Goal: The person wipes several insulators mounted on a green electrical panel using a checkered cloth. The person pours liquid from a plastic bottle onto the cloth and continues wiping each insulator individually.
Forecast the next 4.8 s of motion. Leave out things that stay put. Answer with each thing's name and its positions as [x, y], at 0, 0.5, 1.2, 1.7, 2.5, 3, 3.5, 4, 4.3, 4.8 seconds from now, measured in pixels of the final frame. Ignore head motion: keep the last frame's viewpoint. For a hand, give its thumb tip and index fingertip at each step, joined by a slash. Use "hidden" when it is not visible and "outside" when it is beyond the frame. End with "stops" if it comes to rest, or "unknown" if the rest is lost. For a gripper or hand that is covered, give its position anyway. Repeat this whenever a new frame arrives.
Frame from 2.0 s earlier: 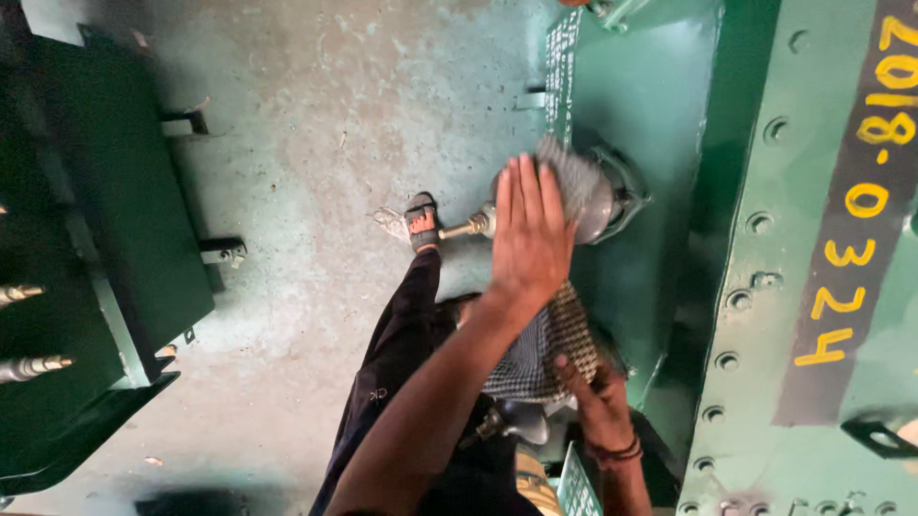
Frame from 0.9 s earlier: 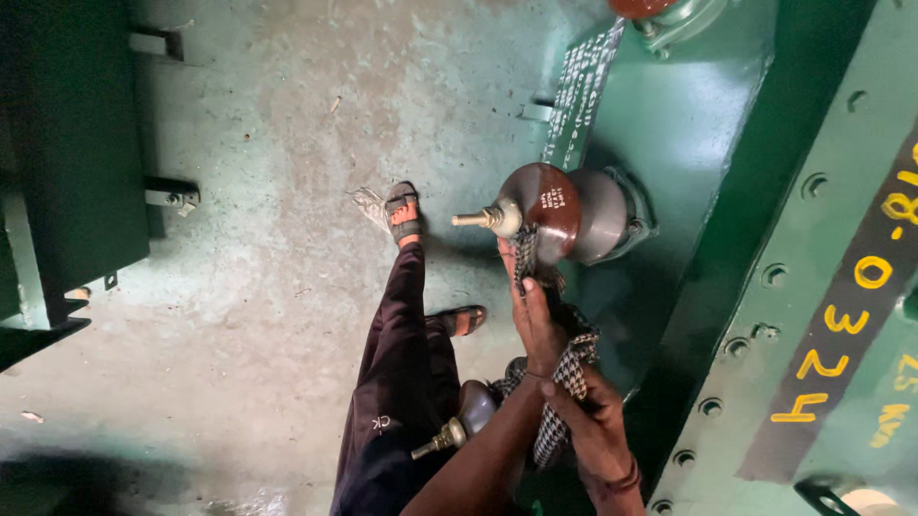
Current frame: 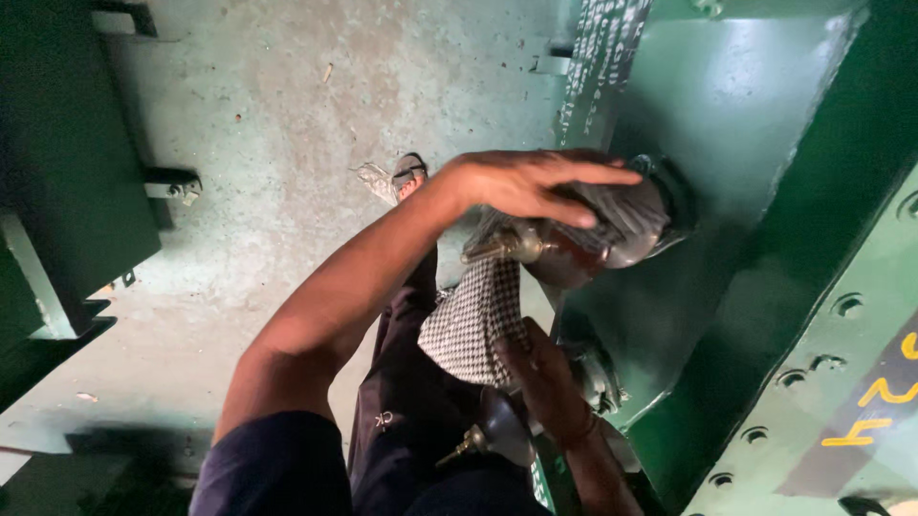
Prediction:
checkered cloth: [480, 304] [523, 264] [434, 288] [433, 301] [536, 309] [571, 306] [530, 352] [538, 339] [569, 325] [540, 315]
left hand: [595, 251]/[640, 200] [566, 264]/[567, 167] [556, 245]/[486, 185] [483, 202]/[485, 231] [522, 280]/[526, 249] [562, 273]/[584, 239] [536, 296]/[544, 272] [559, 246]/[549, 237] [563, 196]/[540, 209] [572, 240]/[538, 158]
right hand: [498, 343]/[504, 348] [490, 337]/[500, 308] [442, 308]/[439, 310] [450, 312]/[439, 320] [530, 361]/[545, 355] [556, 362]/[560, 366] [555, 388]/[553, 378] [546, 371]/[548, 354] [582, 365]/[595, 351] [555, 350]/[568, 353]

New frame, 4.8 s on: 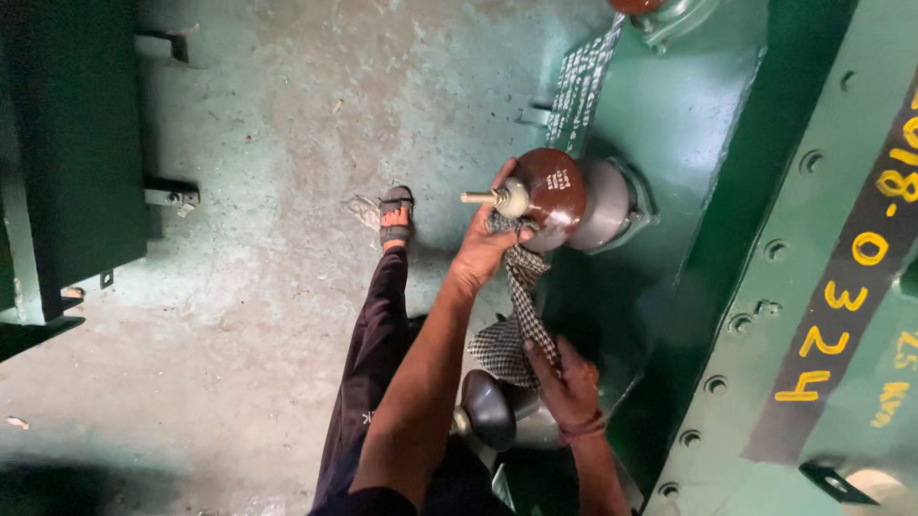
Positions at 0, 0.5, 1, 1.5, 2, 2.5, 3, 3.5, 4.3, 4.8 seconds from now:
checkered cloth: [521, 308] [526, 328] [494, 324] [541, 343] [545, 324] [526, 346] [527, 369] [470, 324] [441, 314] [432, 324]
left hand: [550, 231]/[522, 165] [581, 244]/[514, 199] [574, 238]/[507, 201] [572, 263]/[526, 209] [499, 214]/[522, 198] [498, 208]/[497, 182] [545, 269]/[528, 223] [514, 208]/[533, 147] [487, 229]/[500, 165] [501, 221]/[549, 183]
right hand: [533, 346]/[545, 354] [531, 346]/[536, 343] [532, 350]/[529, 340] [570, 353]/[574, 377] [556, 337]/[550, 344] [547, 355]/[544, 372] [558, 373]/[548, 360] [500, 329]/[501, 348] [483, 325]/[470, 343] [446, 352]/[442, 363]

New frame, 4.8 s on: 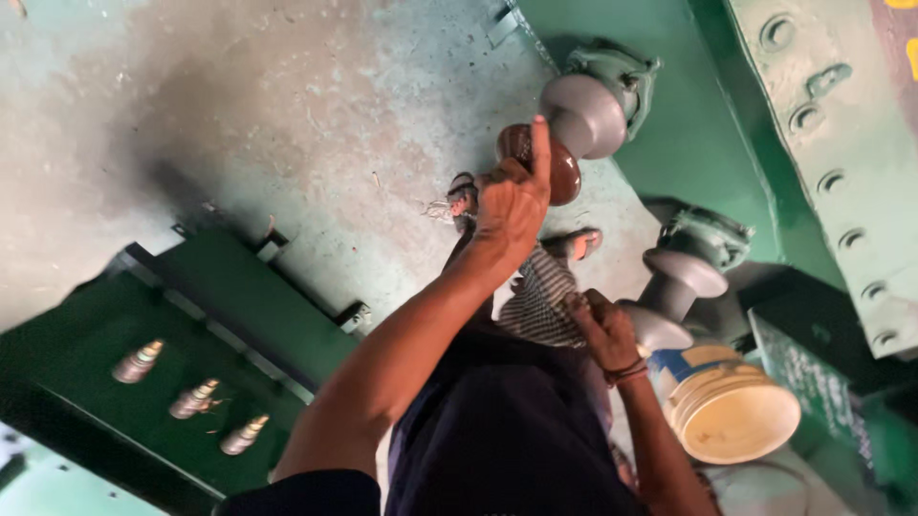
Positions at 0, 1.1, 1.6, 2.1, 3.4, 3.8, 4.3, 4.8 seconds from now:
checkered cloth: [542, 294] [514, 203] [465, 223] [528, 194] [443, 169] [528, 208] [479, 204] [487, 176]
left hand: [523, 178]/[527, 120] [383, 175]/[389, 158] [593, 135]/[593, 132] [572, 129]/[567, 132] [399, 171]/[426, 154] [545, 197]/[560, 184] [497, 206]/[507, 194] [499, 190]/[504, 181]
right hand: [571, 302]/[579, 307] [552, 216]/[542, 200] [552, 220]/[511, 196] [529, 198]/[528, 211] [469, 199]/[492, 200] [546, 223]/[563, 224] [456, 228]/[489, 250] [459, 186]/[485, 213]

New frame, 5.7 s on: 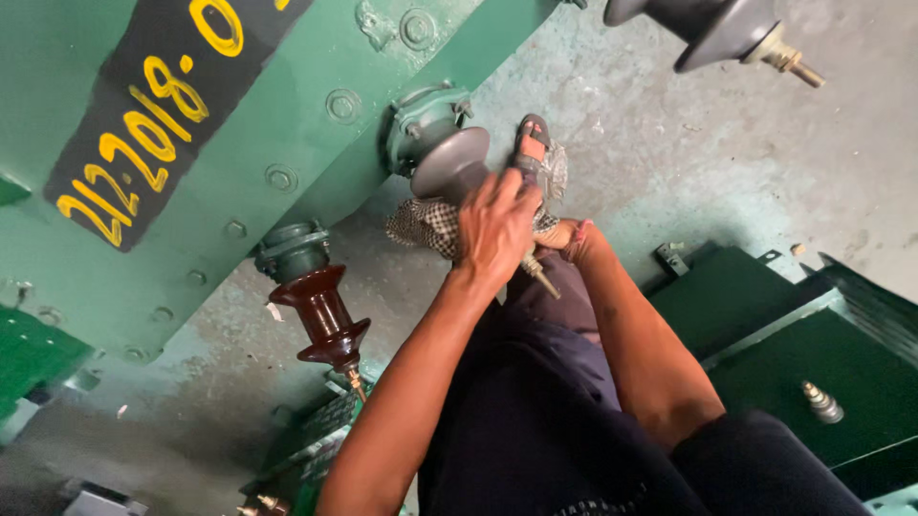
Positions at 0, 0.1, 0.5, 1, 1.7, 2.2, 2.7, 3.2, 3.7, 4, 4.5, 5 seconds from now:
checkered cloth: [448, 226] [455, 221] [491, 235] [453, 231] [471, 233] [390, 252] [452, 201] [445, 214] [496, 151] [569, 169] [417, 200] [514, 162]
left hand: [529, 198]/[532, 188] [529, 206]/[530, 197] [464, 236]/[457, 233] [540, 210]/[537, 198] [450, 257]/[450, 248] [425, 261]/[438, 241] [546, 169]/[533, 169] [503, 210]/[479, 193] [450, 235]/[476, 219] [491, 227]/[521, 208] [486, 215]/[502, 208] [498, 233]/[482, 204]
right hand: [503, 232]/[495, 219] [509, 226]/[504, 212] [514, 205]/[521, 165] [501, 226]/[497, 219] [480, 213]/[482, 210] [439, 292]/[453, 274] [627, 260]/[651, 247] [613, 217]/[629, 207] [636, 273]/[651, 267] [653, 269]/[668, 259] [553, 189]/[584, 168] [541, 156]/[544, 171]

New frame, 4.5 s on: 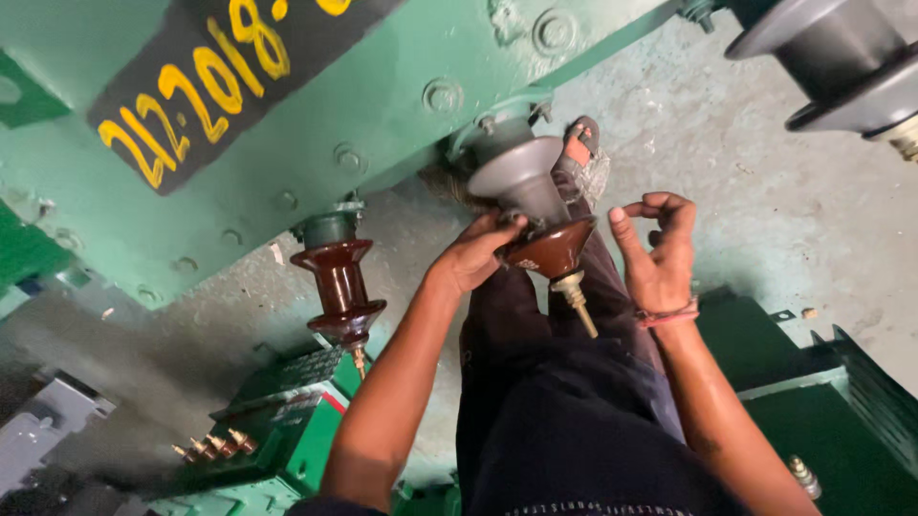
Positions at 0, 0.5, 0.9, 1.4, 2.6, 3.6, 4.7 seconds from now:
checkered cloth: [462, 186] [573, 171] [566, 225] [583, 206] [468, 210] [604, 194] [638, 160]
left hand: [531, 220]/[547, 215] [539, 242]/[527, 206] [571, 250]/[547, 234] [572, 254]/[554, 243] [550, 241]/[547, 234] [525, 252]/[529, 209] [581, 235]/[576, 186]
right hand: [615, 215]/[651, 200] [609, 175]/[602, 188] [639, 176]/[635, 185] [638, 187]/[635, 190] [700, 212]/[684, 208] [614, 227]/[646, 211] [668, 302]/[688, 303]

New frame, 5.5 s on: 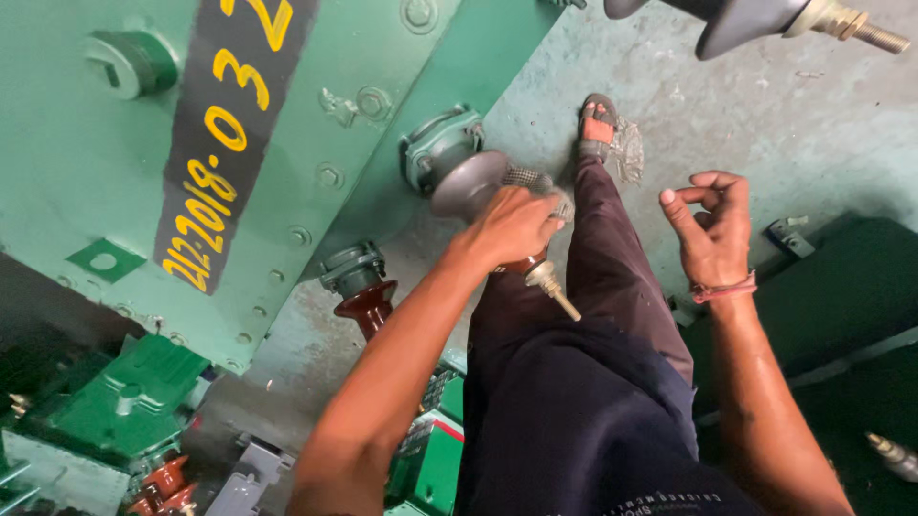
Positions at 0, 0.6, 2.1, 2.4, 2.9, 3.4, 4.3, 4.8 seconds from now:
checkered cloth: [534, 186] [451, 221] [451, 177] [435, 177] [435, 147] [424, 156] [465, 229] [547, 188]
left hand: [554, 224]/[549, 209] [443, 333]/[429, 315] [495, 215]/[526, 185] [485, 205]/[517, 170] [475, 183]/[495, 157] [461, 191]/[486, 147] [498, 224]/[513, 216] [526, 183]/[529, 194]
right hand: [663, 195]/[699, 178] [638, 203]/[671, 176] [640, 137]/[632, 130] [821, 228]/[823, 223] [740, 271]/[816, 260] [708, 280]/[791, 266] [573, 118]/[570, 122] [541, 132]/[557, 138]

